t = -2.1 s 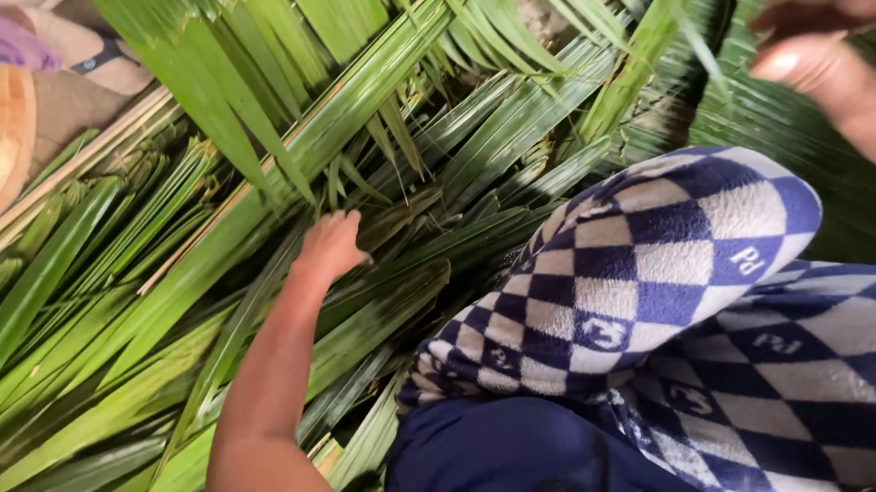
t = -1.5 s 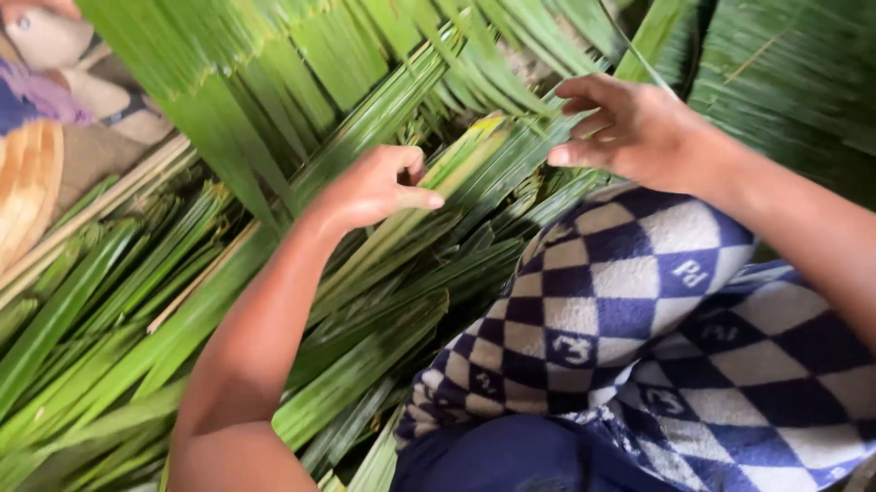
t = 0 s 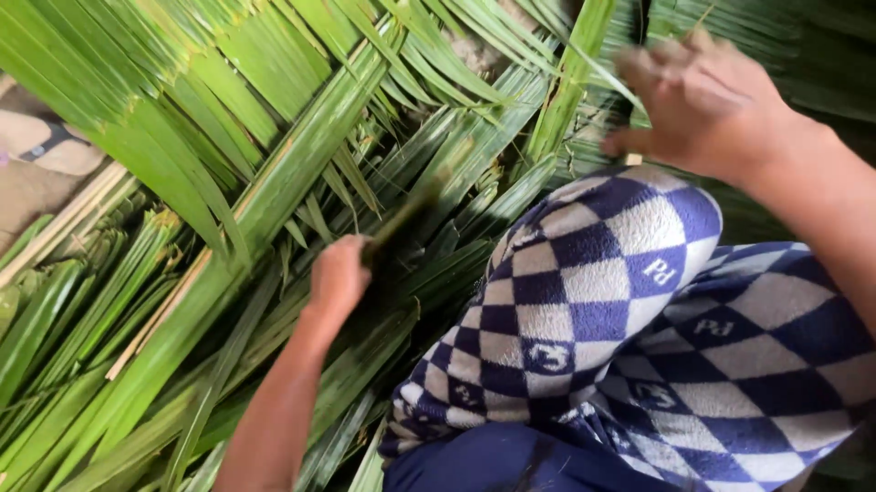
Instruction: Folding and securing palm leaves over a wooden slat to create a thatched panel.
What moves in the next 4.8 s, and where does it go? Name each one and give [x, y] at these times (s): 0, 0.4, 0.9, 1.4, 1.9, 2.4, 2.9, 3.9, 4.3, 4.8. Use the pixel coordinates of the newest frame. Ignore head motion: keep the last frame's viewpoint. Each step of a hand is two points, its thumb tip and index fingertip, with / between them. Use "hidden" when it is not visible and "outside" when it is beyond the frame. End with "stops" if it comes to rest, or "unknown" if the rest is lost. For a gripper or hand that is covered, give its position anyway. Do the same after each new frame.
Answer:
bunch of long green palm leaves: [349, 271] [440, 236] [490, 280] [497, 277] [527, 265] [526, 258] [615, 222] [585, 211] [593, 205] [572, 205]
left hand: [357, 263]/[367, 241] [455, 248]/[450, 210] [547, 209]/[512, 201] [605, 194]/[549, 122] [599, 187]/[560, 127] [634, 160]/[580, 84] [577, 215]/[568, 204] [614, 219]/[590, 206] [622, 209]/[599, 197] [603, 207]/[584, 190]
right hand: [602, 145]/[620, 59] [582, 217]/[549, 167] [578, 215]/[555, 185] [592, 197]/[572, 171] [585, 190]/[580, 170] [595, 184]/[597, 169] outside [678, 232]/[671, 245] [673, 224]/[666, 232] [671, 222]/[666, 231]

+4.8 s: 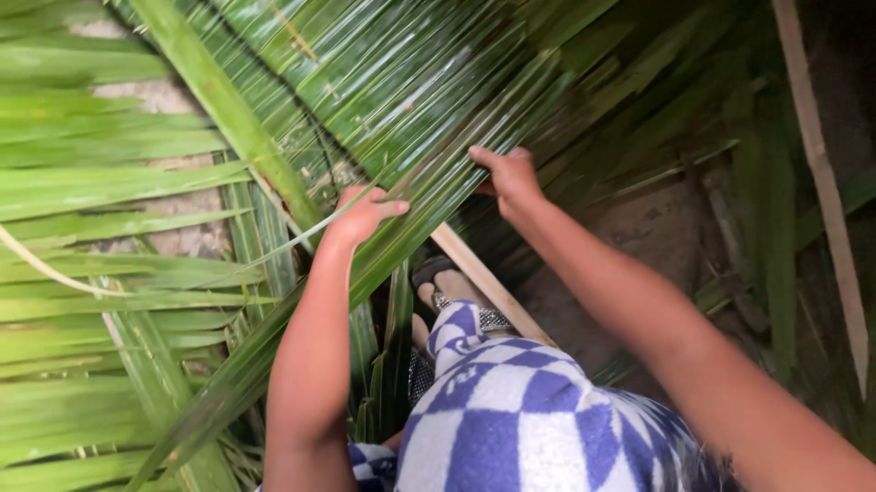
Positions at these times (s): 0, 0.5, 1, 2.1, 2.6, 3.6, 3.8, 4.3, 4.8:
bunch of long green palm leaves: [390, 235] [394, 228] [407, 220] [420, 206] [445, 194] [492, 155] [495, 147] [503, 151] [503, 158]
thatched palm panel on a wooden slat: [376, 48] [376, 48] [376, 48] [412, 67] [404, 66] [389, 96] [392, 100] [401, 105] [392, 112]
left hand: [408, 215]/[388, 207] [412, 207]/[393, 200] [420, 202]/[396, 193] [452, 211]/[420, 210] [436, 186]/[430, 192] [422, 190]/[420, 190] [422, 190]/[418, 190] [402, 185]/[395, 191] [424, 228]/[434, 238]
right hand: [473, 149]/[484, 152] [461, 181]/[471, 192] [436, 172]/[451, 182] [449, 171]/[458, 175] [470, 185]/[485, 198] [535, 186]/[510, 192] [451, 186]/[458, 186] [444, 170]/[465, 183] [452, 192]/[469, 194]

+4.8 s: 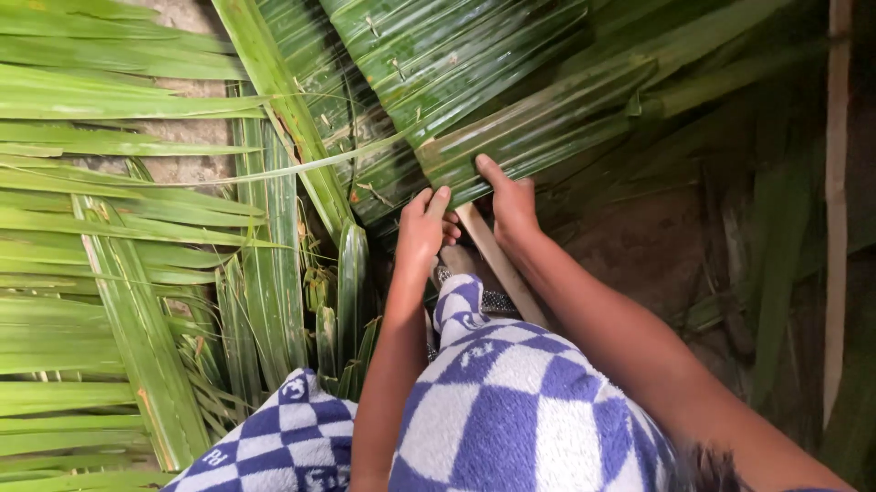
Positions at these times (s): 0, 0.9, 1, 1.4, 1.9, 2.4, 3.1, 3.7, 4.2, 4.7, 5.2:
bunch of long green palm leaves: [534, 130] [541, 129] [541, 127] [533, 128] [532, 127] [537, 132] [518, 108] [524, 101] [529, 105] [522, 104] [523, 89]
thatched palm panel on a wooden slat: [452, 41] [457, 43] [451, 40] [443, 37] [453, 35] [451, 31] [445, 29] [441, 18] [448, 20] [450, 28] [451, 20]
left hand: [443, 190]/[450, 203] [469, 161]/[432, 169] [463, 144]/[436, 148] [448, 141]/[434, 144] [449, 195]/[454, 208] [442, 189]/[445, 196] [436, 176]/[440, 185] [431, 121]/[413, 109] [441, 177]/[448, 187] [432, 164]/[436, 173] [435, 160]/[436, 169]
right hand: [478, 157]/[491, 164] [480, 163]/[500, 163] [477, 164]/[499, 157] [478, 136]/[490, 146] [483, 124]/[499, 148] [489, 135]/[504, 154] [469, 111]/[487, 130] [476, 110]/[488, 123] [478, 112]/[500, 134] [474, 104]/[497, 129] [466, 99]/[483, 117]

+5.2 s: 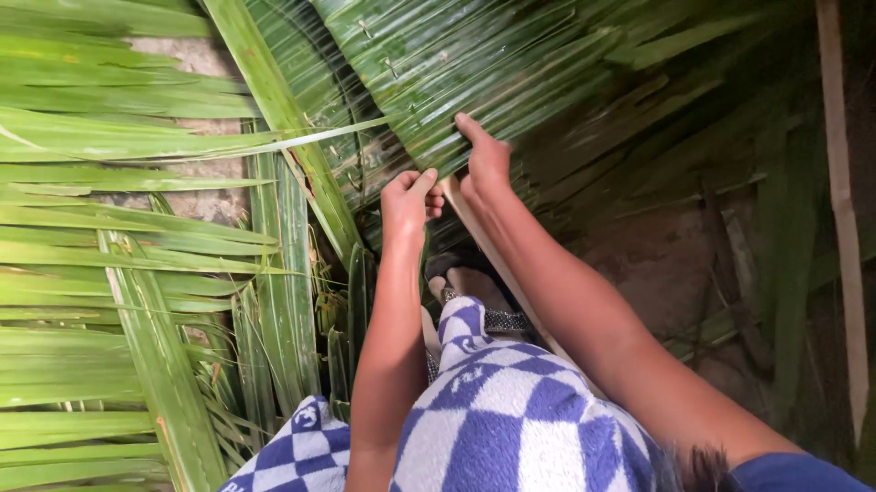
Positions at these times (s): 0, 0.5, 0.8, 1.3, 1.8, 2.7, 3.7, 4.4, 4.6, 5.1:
bunch of long green palm leaves: [513, 98] [511, 107] [563, 82] [520, 144] [515, 137] [520, 134] [511, 131] [509, 125] [504, 118] [509, 126]
thatched palm panel on a wooden slat: [438, 34] [432, 24] [454, 2] [436, 59] [432, 67] [435, 60] [435, 59] [429, 51] [423, 47] [433, 52]
left hand: [429, 173]/[430, 181] [433, 117]/[418, 110] [454, 98]/[433, 83] [452, 203]/[450, 211] [435, 207]/[438, 215] [377, 146]/[414, 134] [433, 202]/[436, 213] [424, 192]/[426, 204] [416, 144]/[391, 145] [438, 140]/[416, 131]
right hand: [457, 112]/[475, 128] [467, 113]/[486, 125] [485, 100]/[504, 100] [473, 155]/[487, 160] [455, 154]/[477, 163] [469, 153]/[481, 158] [458, 146]/[472, 151] [455, 133]/[465, 138] [446, 135]/[463, 136] [431, 166]/[443, 190]

